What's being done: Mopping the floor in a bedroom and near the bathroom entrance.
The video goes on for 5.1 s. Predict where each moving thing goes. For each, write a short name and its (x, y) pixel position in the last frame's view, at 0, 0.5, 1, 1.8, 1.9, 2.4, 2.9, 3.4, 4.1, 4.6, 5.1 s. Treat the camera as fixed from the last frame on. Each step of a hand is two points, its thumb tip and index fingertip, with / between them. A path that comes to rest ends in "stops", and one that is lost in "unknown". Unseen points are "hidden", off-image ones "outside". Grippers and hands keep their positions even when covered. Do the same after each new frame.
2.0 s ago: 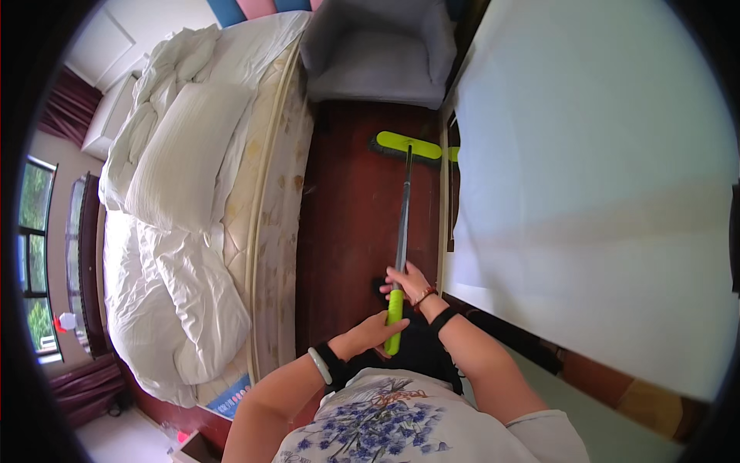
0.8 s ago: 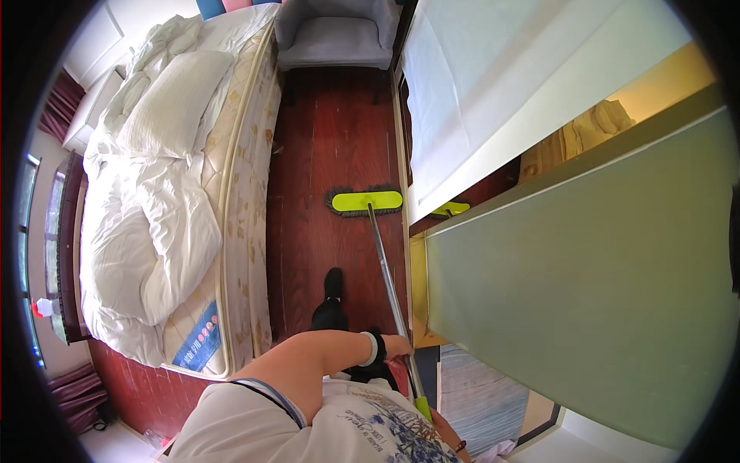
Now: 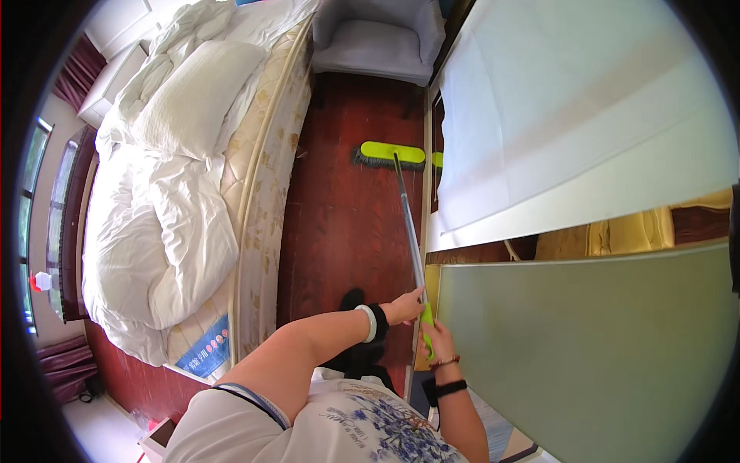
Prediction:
flat mop with lime-green head and metal pole: (412, 231) (410, 196) (407, 278) (390, 379) (391, 375) (395, 332) (393, 277) (402, 337) (409, 378) (382, 332) (339, 330)
left hand: (428, 309)/(427, 299) (427, 266)/(430, 255) (424, 366)/(430, 364) outside outside/(399, 459) (405, 414)/(412, 402) (410, 348)/(407, 330) (420, 416)/(411, 414) (431, 440)/(419, 437) (395, 389)/(400, 389) (340, 390)/(342, 391)
right hand: (428, 324)/(428, 325) (425, 266)/(421, 268) (421, 387)/(420, 382) outside outside (406, 433)/(408, 421) (408, 357)/(403, 354) (421, 432)/(423, 416) (444, 452)/(443, 437) (391, 367)/(386, 359) (343, 387)/(335, 384)

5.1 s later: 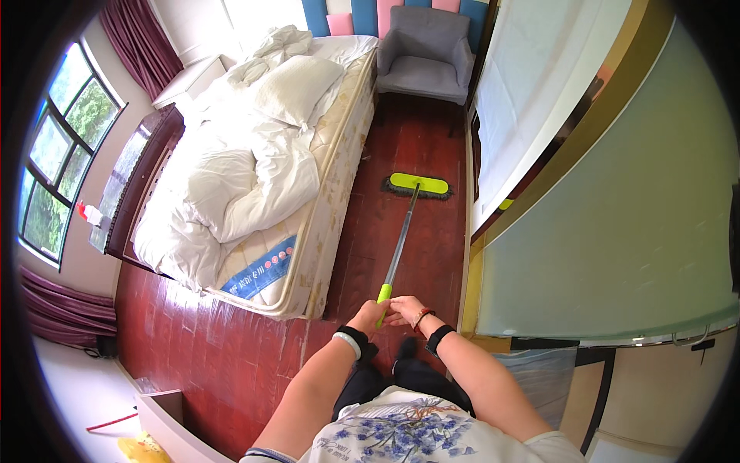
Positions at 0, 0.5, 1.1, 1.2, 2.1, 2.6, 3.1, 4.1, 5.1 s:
flat mop with lime-green head and metal pole: (402, 237) (351, 305) (330, 336) (332, 326) (371, 209) (354, 273) (341, 337) (348, 216) (334, 353)
left hand: (394, 302)/(394, 310) (303, 395)/(305, 401) (289, 439)/(296, 442) (292, 434)/(297, 434) (364, 270)/(362, 275) (342, 376)/(342, 377) (334, 458)/(333, 454) (347, 272)/(348, 275) (335, 457)/(336, 452)
right hand: (396, 304)/(389, 303) (332, 357)/(326, 336) (319, 382)/(311, 380) (320, 372)/(313, 371) (358, 251)/(364, 255) (336, 351)/(341, 353) (326, 424)/(345, 421) (346, 262)/(345, 267) (333, 435)/(346, 429)

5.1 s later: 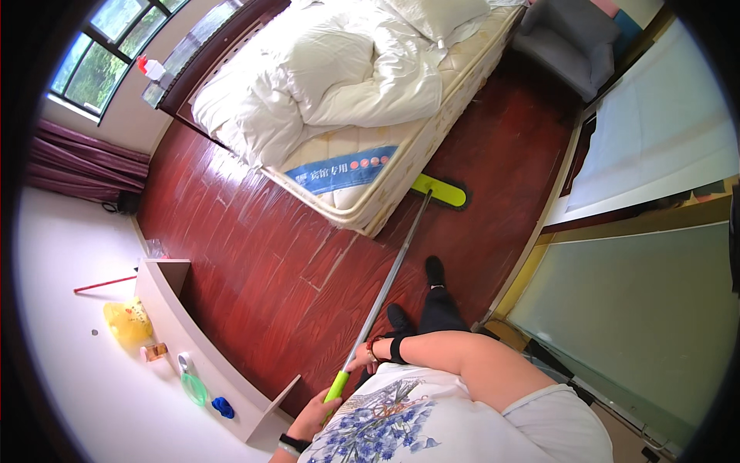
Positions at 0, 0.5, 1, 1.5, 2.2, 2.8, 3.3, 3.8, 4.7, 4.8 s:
flat mop with lime-green head and metal pole: (386, 286) (360, 321) (386, 280) (444, 239) (408, 311) (384, 383) (390, 366) (432, 295) (409, 355) (416, 346)
left hand: (346, 399)/(347, 392) (314, 442)/(313, 432) (345, 388)/(346, 385) (434, 335)/(431, 330) (394, 433)/(391, 425) outside outside (417, 392)/(417, 388) (361, 462)/(359, 456) (369, 451)/(366, 446)
right hand: (348, 372)/(361, 367) (348, 375)/(343, 373) (369, 316)/(368, 316) (433, 270)/(431, 269) (394, 363)/(394, 362) (381, 436)/(377, 435) (384, 408)/(381, 406) (422, 323)/(421, 322) (388, 400)/(385, 399) (393, 386)/(390, 385)

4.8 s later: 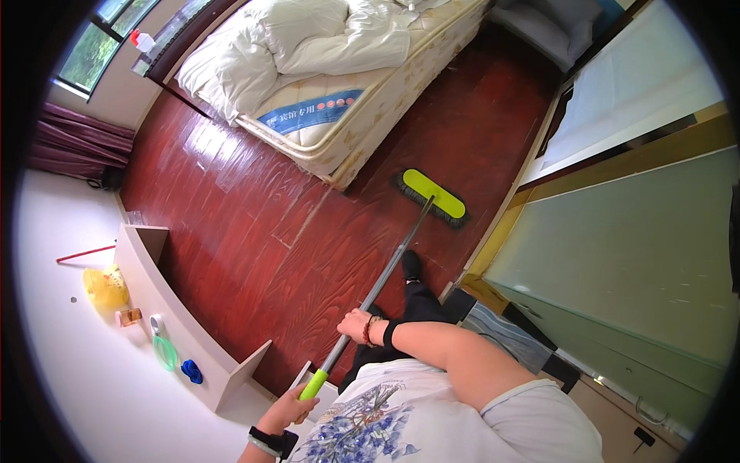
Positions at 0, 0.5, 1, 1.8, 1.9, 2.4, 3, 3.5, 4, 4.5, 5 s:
flat mop with lime-green head and metal pole: (379, 285) (449, 202) (441, 225) (382, 314) (388, 304) (452, 251) (489, 289) (464, 356) (437, 364) (453, 294) (439, 317)
left hand: (323, 402)/(322, 397) (413, 290)/(410, 288) (389, 326)/(387, 316) (305, 412)/(307, 402) (316, 401)/(316, 395) (410, 323)/(408, 323) (451, 377)/(445, 373) (457, 403)/(448, 401) (438, 412)/(425, 412) (434, 342)/(436, 337) (426, 358)/(420, 357)
right hand: (356, 334)/(353, 333) (427, 235)/(426, 236) (411, 261)/(410, 262) (347, 353)/(343, 350) (354, 340)/(352, 338) (415, 308)/(416, 295) (450, 350)/(446, 350) (449, 457)/(445, 455) outside/(429, 462) (421, 387)/(420, 390) (400, 415)/(398, 416)

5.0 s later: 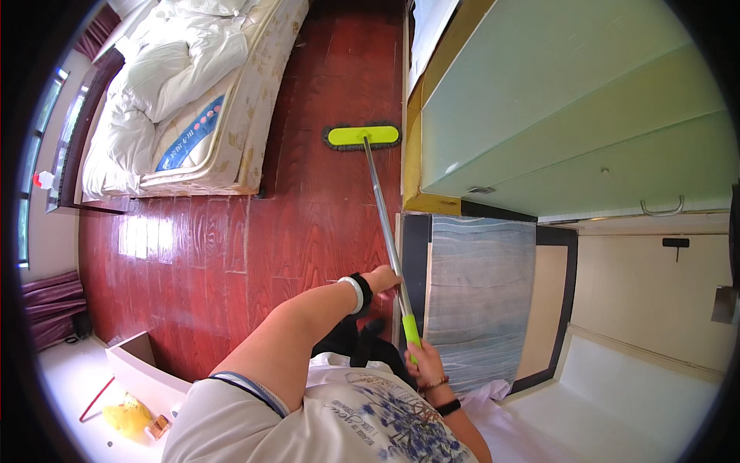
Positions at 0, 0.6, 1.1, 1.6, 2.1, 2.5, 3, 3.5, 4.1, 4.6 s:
flat mop with lime-green head and metal pole: (386, 231) (386, 320) (391, 302) (391, 281) (392, 340) (393, 318) (370, 246) (368, 279) (355, 274) (308, 206)
left hand: (405, 280)/(401, 285) (410, 400)/(390, 398) (406, 344)/(396, 350) (407, 318)/(396, 323) (413, 406)/(395, 404) (416, 368)/(401, 370) (396, 293)/(392, 299) (402, 340)/(396, 345) (393, 324)/(389, 333) (349, 261)/(353, 268)
right hand: (413, 346)/(412, 349) (419, 428)/(419, 426) (419, 415)/(418, 413) (414, 375)/(410, 364) (420, 446)/(422, 434) (426, 425)/(423, 414) (397, 333)/(393, 329) (410, 395)/(408, 382) (404, 381)/(401, 370) (342, 276)/(341, 276)

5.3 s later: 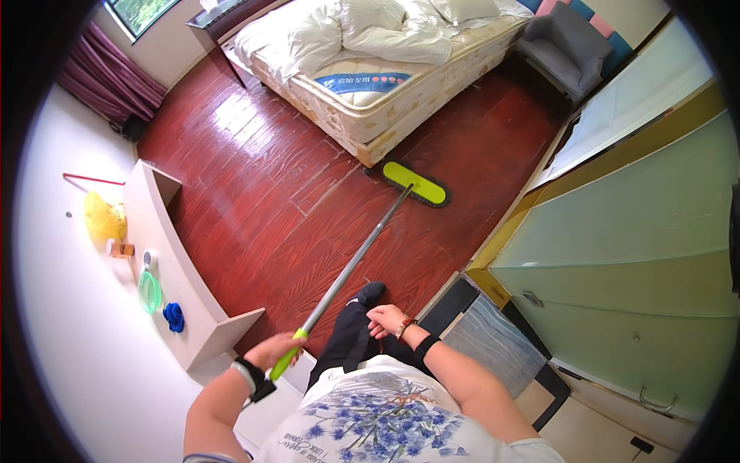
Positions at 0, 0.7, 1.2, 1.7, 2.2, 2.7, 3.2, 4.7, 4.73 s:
flat mop with lime-green head and metal pole: (354, 262) (358, 292) (349, 309) (323, 325) (343, 270) (352, 235) (379, 309) (448, 324) (450, 321)
left hand: (309, 342)/(309, 349) (336, 399)/(330, 407) (335, 418)/(332, 423) (332, 435)/(329, 440) (377, 362)/(375, 367) (394, 301)/(397, 305) (432, 401)/(431, 406) (482, 406)/(461, 391) (486, 402)/(465, 387)
right hand: (371, 314)/(369, 318) (346, 327)/(348, 331) (338, 346)/(342, 349) (320, 364)/(325, 367) (343, 297)/(350, 299) (370, 285)/(367, 261) (396, 371)/(397, 357) (448, 341)/(447, 341) (451, 336)/(450, 337)

